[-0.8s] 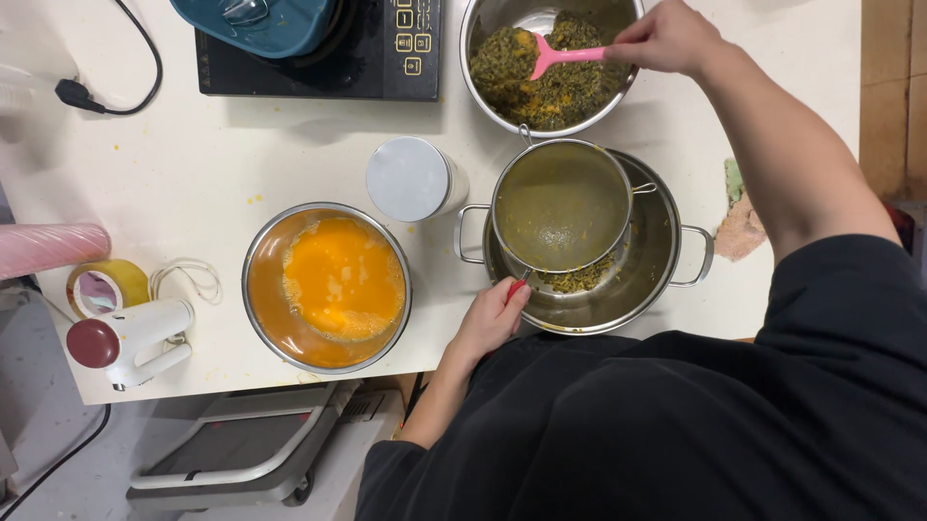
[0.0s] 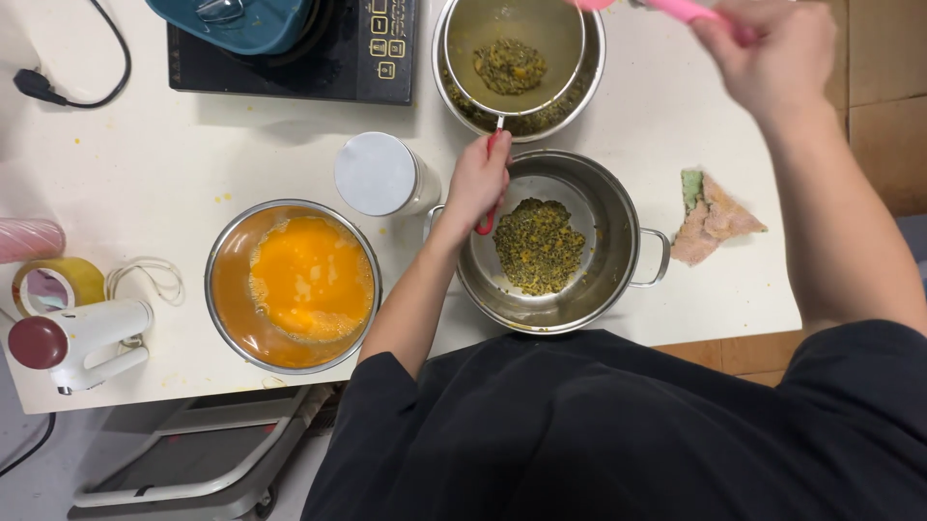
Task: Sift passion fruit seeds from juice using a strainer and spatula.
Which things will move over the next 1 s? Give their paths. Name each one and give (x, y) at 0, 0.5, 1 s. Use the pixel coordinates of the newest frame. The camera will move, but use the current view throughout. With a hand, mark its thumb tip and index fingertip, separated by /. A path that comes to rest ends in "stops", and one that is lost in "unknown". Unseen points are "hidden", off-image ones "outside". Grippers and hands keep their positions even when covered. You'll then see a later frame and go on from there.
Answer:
metal mesh strainer with red handle: (513, 52) (507, 23) (500, 27)
pink spatula: (669, 7) (572, 60) (562, 94)
left hand: (507, 133)/(509, 159) (508, 102)/(509, 131) (502, 96)/(505, 125)
right hand: (700, 32)/(710, 22) (600, 63)/(617, 61) (601, 94)/(606, 81)

